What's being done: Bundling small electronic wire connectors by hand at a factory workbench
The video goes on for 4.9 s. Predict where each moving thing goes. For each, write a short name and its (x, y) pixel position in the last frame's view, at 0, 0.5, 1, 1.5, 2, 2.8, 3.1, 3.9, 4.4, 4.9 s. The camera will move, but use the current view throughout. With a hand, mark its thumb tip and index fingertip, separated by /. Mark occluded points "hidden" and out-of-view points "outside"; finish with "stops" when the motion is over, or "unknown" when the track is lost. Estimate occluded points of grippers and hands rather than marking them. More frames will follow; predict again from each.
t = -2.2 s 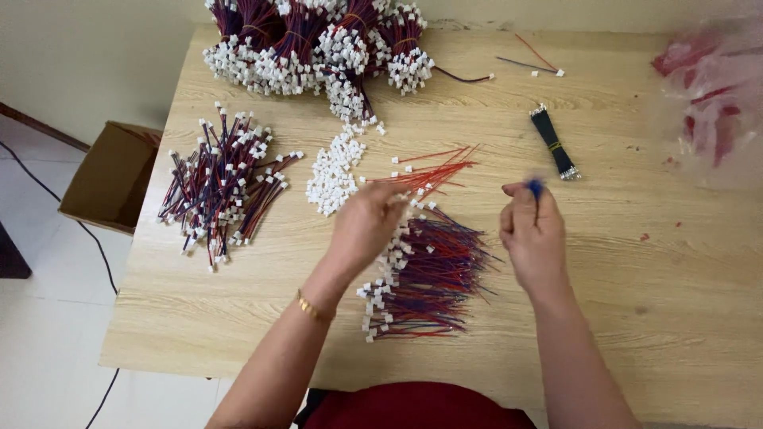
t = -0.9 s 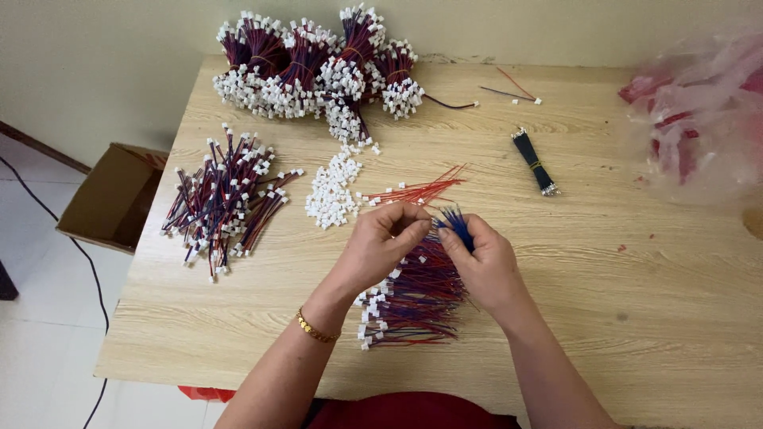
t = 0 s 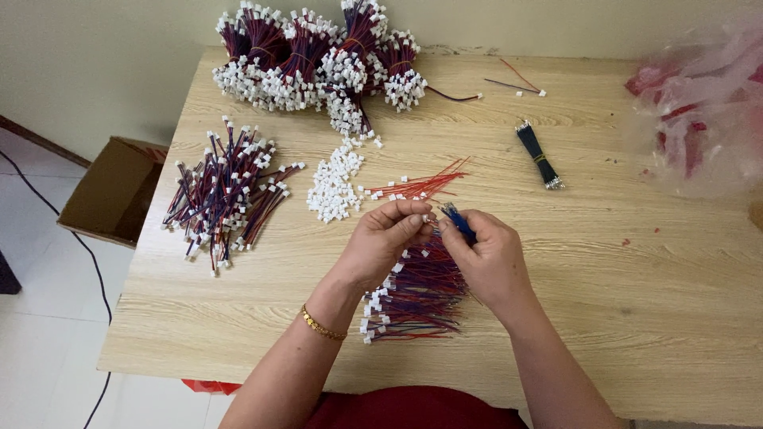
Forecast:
bunch of blue wires: (460, 224) (462, 222) (457, 221) (478, 207) (484, 198) (472, 210) (462, 221) stops
red wire with white connector: hidden hidden hidden hidden hidden (422, 182) (439, 217) (432, 215) (434, 220) (436, 223)
left hand: (420, 219)/(427, 209) (420, 219)/(429, 211) (429, 220)/(434, 211) (427, 234)/(431, 224) (406, 181)/(404, 172) (414, 191)/(420, 187) (436, 224)/(437, 217) (417, 222)/(429, 206) (423, 225)/(433, 209) (426, 227)/(435, 218)
right hand: (443, 221)/(445, 224) (444, 225)/(445, 231) (441, 221)/(448, 232) (465, 212)/(457, 229) (473, 201)/(466, 211) (456, 212)/(455, 222) (443, 222)/(445, 225) (442, 222)/(450, 223) (440, 230)/(448, 229) (440, 229)/(450, 233)

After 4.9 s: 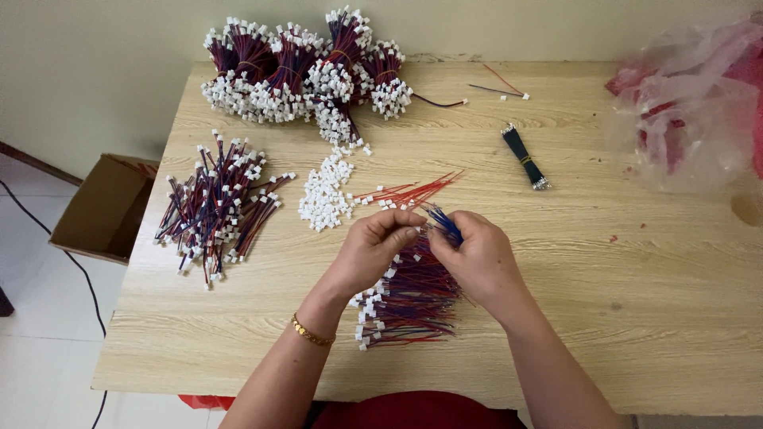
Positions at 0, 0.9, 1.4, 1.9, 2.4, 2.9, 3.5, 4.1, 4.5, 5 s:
bunch of blue wires: (446, 224) (496, 200) (486, 207) (461, 216) (454, 229) (454, 226) (449, 227) (442, 229) (502, 190) (461, 203)
red wire with white connector: hidden hidden hidden (388, 188) (429, 227) (425, 225) (428, 225) (425, 231) (440, 221) hidden
left hand: (416, 231)/(424, 221) (409, 238)/(416, 232) (356, 198)/(353, 195) (374, 204)/(384, 195) (423, 228)/(429, 224) (411, 224)/(423, 220) (416, 228)/(424, 222) (421, 231)/(429, 226) (398, 213)/(401, 205) (383, 187)/(380, 182)
right hand: (430, 232)/(439, 236) (487, 204)/(476, 211) (472, 207)/(468, 211) (441, 222)/(442, 226) (430, 238)/(434, 233) (433, 231)/(436, 231) (435, 234)/(441, 235) (428, 232)/(433, 234) (485, 189)/(473, 203) (454, 203)/(451, 221)

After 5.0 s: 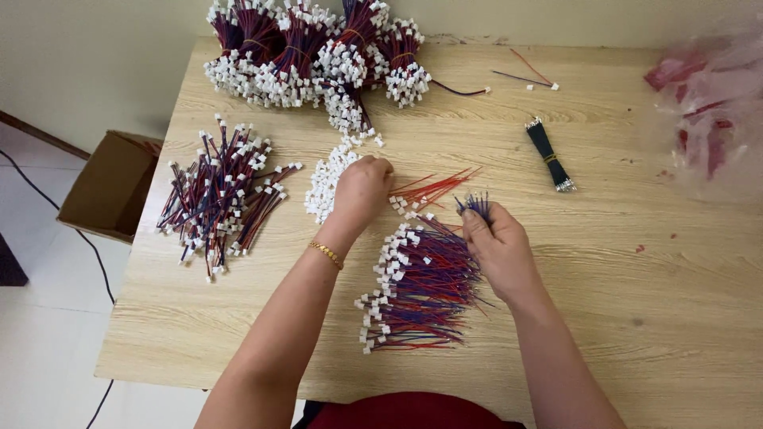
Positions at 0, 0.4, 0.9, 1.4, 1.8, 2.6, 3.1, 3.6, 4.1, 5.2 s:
bunch of blue wires: (477, 210) (469, 222) (461, 239) (465, 239) (454, 239) (450, 239) (526, 201) (491, 213) (465, 234) (461, 242)
red wire with white connector: (409, 186) (415, 191) (434, 229) (434, 226) (429, 232) (433, 234) (452, 229) (452, 229) hidden hidden
red wire with white connector: hidden hidden hidden hidden hidden hidden hidden hidden (402, 209) (438, 232)
left hand: (392, 184)/(390, 177) (407, 206)/(415, 200) (433, 240)/(436, 236) (414, 227)/(425, 222) (417, 229)/(428, 223) (424, 237)/(432, 231) (404, 238)/(415, 229) (373, 201)/(374, 195) (391, 218)/(400, 212) (437, 236)/(439, 225)
right hand: (469, 209)/(464, 229) (458, 223)/(458, 241) (449, 241)/(446, 246) (445, 237)/(447, 240) (439, 241)/(444, 238) (437, 242)/(443, 241) (509, 200)/(493, 209) (484, 214)/(473, 223) (450, 235)/(451, 247) (445, 249)/(444, 242)

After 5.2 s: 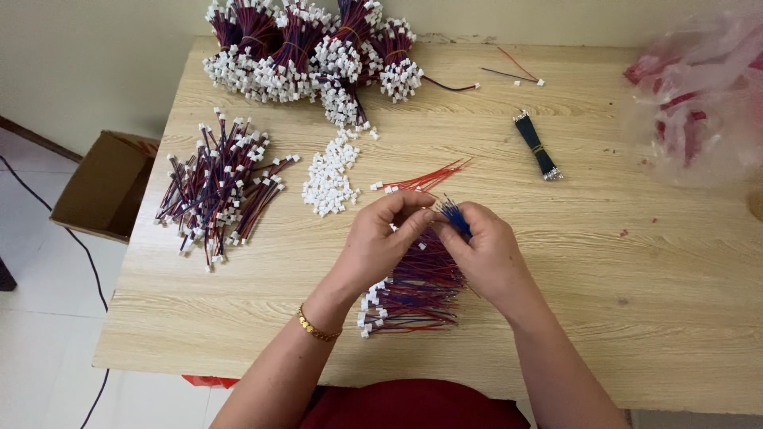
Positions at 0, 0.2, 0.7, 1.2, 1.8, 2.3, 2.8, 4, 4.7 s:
bunch of blue wires: (455, 218) (453, 222) (465, 216) (459, 217) (453, 221) (449, 225) (507, 191) (464, 210) (454, 217)
red wire with white connector: (434, 209) (436, 211) (435, 211) (433, 212) (431, 212) (428, 215) (448, 214) hidden hidden
left hand: (433, 210)/(434, 201) (437, 213)/(437, 207) (424, 203)/(428, 213) (418, 201)/(423, 213) (423, 205)/(422, 218) (421, 209)/(420, 224) (418, 225)/(414, 223) (417, 205)/(422, 193) (419, 213)/(428, 204)
right hand: (440, 225)/(440, 219) (440, 228)/(441, 223) (441, 218)/(444, 219) (437, 224)/(442, 224) (434, 222)/(440, 225) (430, 228)/(437, 228) (488, 190)/(478, 199) (446, 212)/(448, 211) (443, 217)/(445, 220)

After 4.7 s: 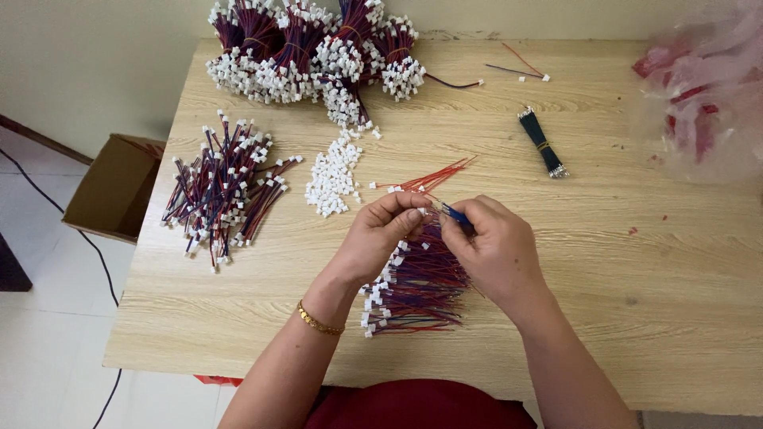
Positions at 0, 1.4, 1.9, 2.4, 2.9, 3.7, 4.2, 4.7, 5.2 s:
bunch of blue wires: (455, 216) (457, 214) (449, 219) (505, 191) (484, 202) (458, 216) (468, 214) (464, 213) (460, 218)
red wire with white connector: (432, 210) (439, 211) (433, 214) (451, 212) (448, 213) hidden hidden hidden hidden
left hand: (421, 212)/(430, 202) (427, 217)/(434, 207) (429, 217)/(437, 210) (421, 233)/(424, 223) (376, 185)/(371, 184) (433, 213)/(437, 211) (425, 212)/(432, 195) (425, 214)/(434, 204) (425, 215)/(432, 204)
right hand: (444, 216)/(446, 219) (445, 214)/(454, 218) (437, 221)/(444, 224) (490, 187)/(473, 198) (471, 202)/(468, 210) (444, 218)/(442, 224) (449, 213)/(452, 214) (449, 212)/(449, 215) (443, 218)/(447, 220)

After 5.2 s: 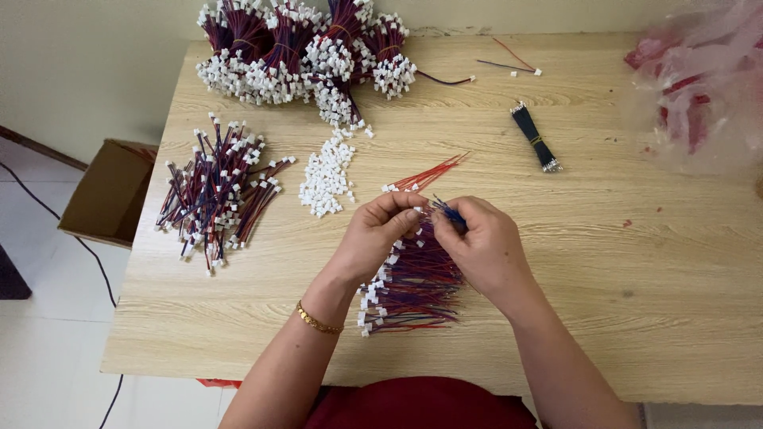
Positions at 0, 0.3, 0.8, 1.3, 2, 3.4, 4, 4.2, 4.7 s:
bunch of blue wires: (451, 214) (450, 211) (441, 221) (506, 178) (441, 210) (449, 258) (442, 238) stops
red wire with white connector: (427, 210) (428, 210) (424, 215) (446, 208) hidden hidden hidden hidden hidden
red wire with white connector: hidden hidden hidden hidden (395, 188) (419, 248) (420, 234) (419, 234) (423, 239)
left hand: (417, 213)/(424, 202) (420, 214)/(426, 201) (418, 221)/(423, 213) (385, 192)/(384, 181) (383, 199)/(383, 183) (406, 245)/(414, 233) (405, 231)/(412, 222) (407, 233)/(412, 225) (415, 240)/(420, 232)
right hand: (434, 215)/(438, 218) (437, 213)/(445, 216) (425, 219)/(430, 221) (506, 181)/(491, 186) (444, 213)/(436, 220) (434, 258)/(433, 258) (426, 242)/(433, 243) (425, 235)/(435, 237) (426, 242)/(431, 241)

